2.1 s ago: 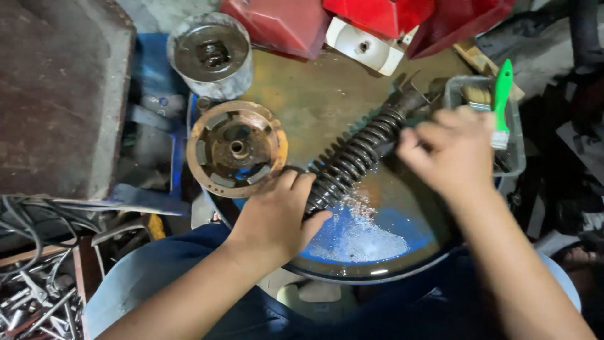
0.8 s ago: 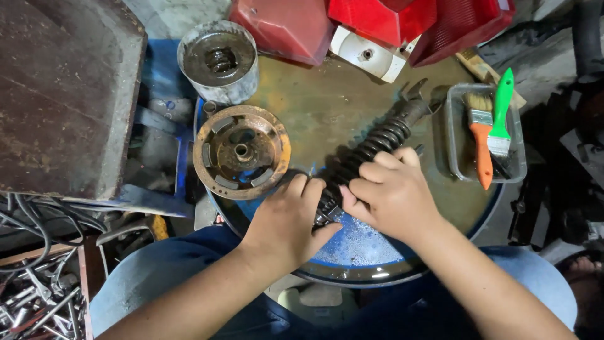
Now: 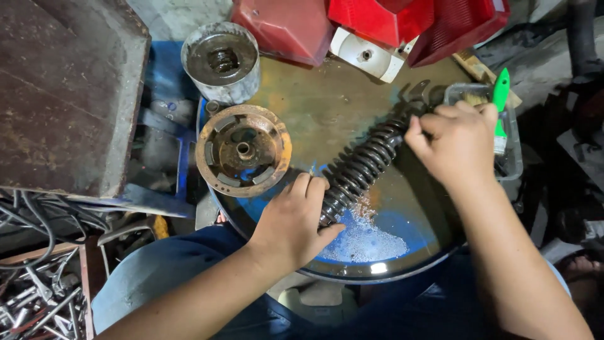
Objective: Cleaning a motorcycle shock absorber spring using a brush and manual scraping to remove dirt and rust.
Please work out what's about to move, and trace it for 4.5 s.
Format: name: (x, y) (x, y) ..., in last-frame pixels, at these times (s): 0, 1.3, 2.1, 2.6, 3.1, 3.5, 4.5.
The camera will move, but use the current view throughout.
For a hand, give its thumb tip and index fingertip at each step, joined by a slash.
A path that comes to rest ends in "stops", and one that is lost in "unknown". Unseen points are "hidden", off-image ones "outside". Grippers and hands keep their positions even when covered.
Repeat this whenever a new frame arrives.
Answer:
black coil-spring shock absorber: (366, 162) (356, 156) (342, 145) (342, 146) (348, 150) (352, 155) (353, 155)
small dark scrubbing brush: (432, 132) (382, 170) (406, 124) (410, 119) (414, 119) (392, 147) (391, 152)
left hand: (342, 228)/(324, 192) (326, 214)/(313, 178) (307, 202)/(301, 166) (311, 200)/(300, 167) (324, 204)/(314, 179) (325, 205)/(319, 192) (328, 209)/(320, 194)
right hand: (414, 119)/(425, 137) (352, 176)/(365, 193) (394, 116)/(410, 128) (394, 115)/(409, 125) (401, 113)/(415, 121) (378, 140)/(391, 146) (375, 143)/(388, 152)

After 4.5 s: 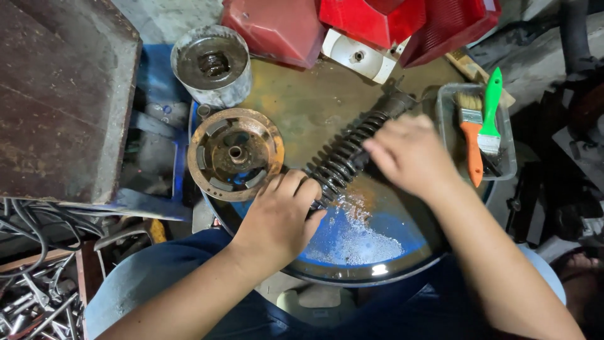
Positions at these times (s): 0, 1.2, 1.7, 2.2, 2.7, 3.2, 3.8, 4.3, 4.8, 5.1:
small dark scrubbing brush: (385, 153) (409, 122) (394, 140) (411, 135) (409, 133) (411, 132) (386, 159) (391, 151) (406, 143) (409, 131)
left hand: (322, 212)/(314, 197) (314, 205)/(304, 187) (321, 213)/(319, 206) (331, 221)/(323, 220) (336, 229)/(329, 220) (339, 232)/(331, 220) (336, 232)/(324, 218) (334, 234)/(325, 217) (334, 233)/(326, 215) (328, 230)/(325, 207)
right hand: (368, 145)/(382, 153) (391, 112)/(406, 127) (377, 133)/(390, 142) (382, 129)/(399, 144) (377, 125)/(395, 142) (390, 124)/(404, 140) (365, 149)/(377, 164) (375, 140)/(386, 157) (381, 133)/(394, 150) (393, 120)/(405, 136)

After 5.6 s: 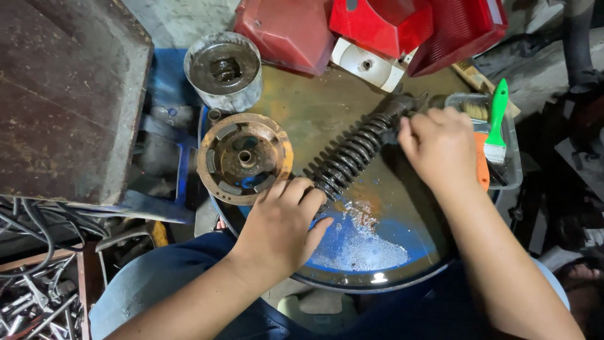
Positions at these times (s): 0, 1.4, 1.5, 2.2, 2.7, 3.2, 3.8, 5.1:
small dark scrubbing brush: (420, 131) (389, 165) (393, 158) (409, 134) (397, 144) (400, 149) (393, 142) (418, 133)
left hand: (324, 221)/(319, 201) (325, 217)/(313, 199) (324, 217)/(314, 198) (325, 218)/(319, 185) (326, 216)/(319, 179) stops
right hand: (402, 124)/(416, 137) (357, 163)/(374, 173) (362, 156)/(380, 164) (403, 137)/(399, 128) (395, 145)/(392, 141) (400, 152)/(391, 135) (391, 147)/(386, 142) (414, 139)/(414, 127)

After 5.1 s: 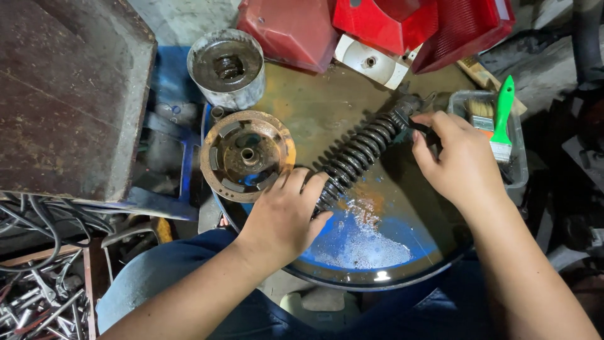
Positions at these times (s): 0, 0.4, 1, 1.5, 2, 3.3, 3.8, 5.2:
black coil-spring shock absorber: (357, 155) (357, 155) (357, 157) (361, 159) (363, 159) (361, 157) (367, 157) (365, 164)
small dark scrubbing brush: (422, 130) (415, 137) (407, 132) (420, 142) (416, 139) (408, 135) (411, 133) (423, 143)
left hand: (329, 215)/(323, 177) (329, 214)/(323, 178) (328, 218)/(331, 176) (329, 214)/(339, 179) (332, 212)/(343, 184) (344, 203)/(342, 171) (359, 192)/(340, 174) (345, 199)/(340, 161)
right hand: (418, 137)/(418, 124) (418, 146)/(411, 134) (405, 139)/(398, 125) (416, 144)/(407, 131) (410, 142)/(402, 129) (412, 146)/(402, 122) (416, 147)/(404, 122) (421, 149)/(407, 135)

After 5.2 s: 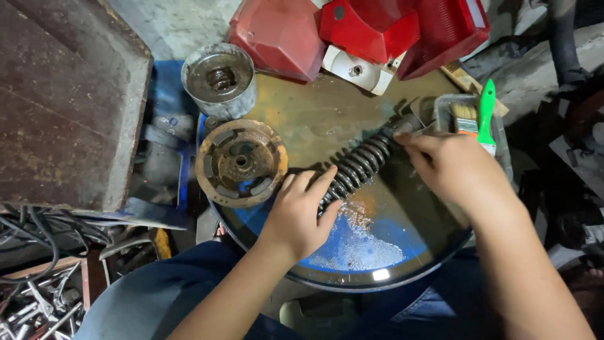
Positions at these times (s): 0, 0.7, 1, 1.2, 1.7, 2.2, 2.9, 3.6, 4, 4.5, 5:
small dark scrubbing brush: (412, 146) (405, 146) (398, 142) (406, 146) (396, 141) (410, 151) (405, 148) (407, 147) (408, 147) (407, 145) (401, 142)
right hand: (411, 152)/(397, 139) (404, 153)/(393, 144) (400, 149)/(390, 140) (416, 155)/(400, 149) (405, 149)/(388, 139) (423, 159)/(400, 145) (417, 159)/(395, 143) (419, 159)/(396, 143) (418, 156)/(397, 143) (414, 153)/(394, 137) (412, 148)/(390, 133)

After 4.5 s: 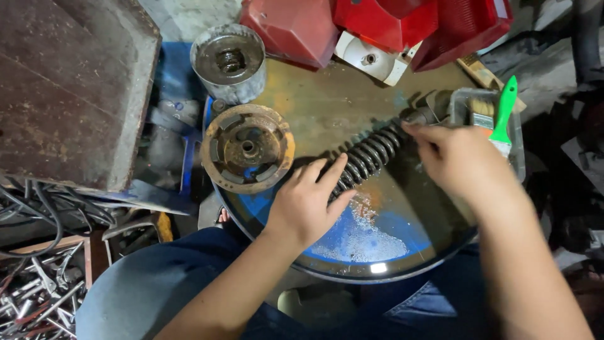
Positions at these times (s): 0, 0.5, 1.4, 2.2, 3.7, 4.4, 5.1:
right hand: (424, 145)/(404, 128) (422, 140)/(400, 124) (429, 150)/(410, 133) (427, 148)/(408, 131) (417, 144)/(403, 132) (429, 153)/(413, 143) (433, 155)/(415, 145)

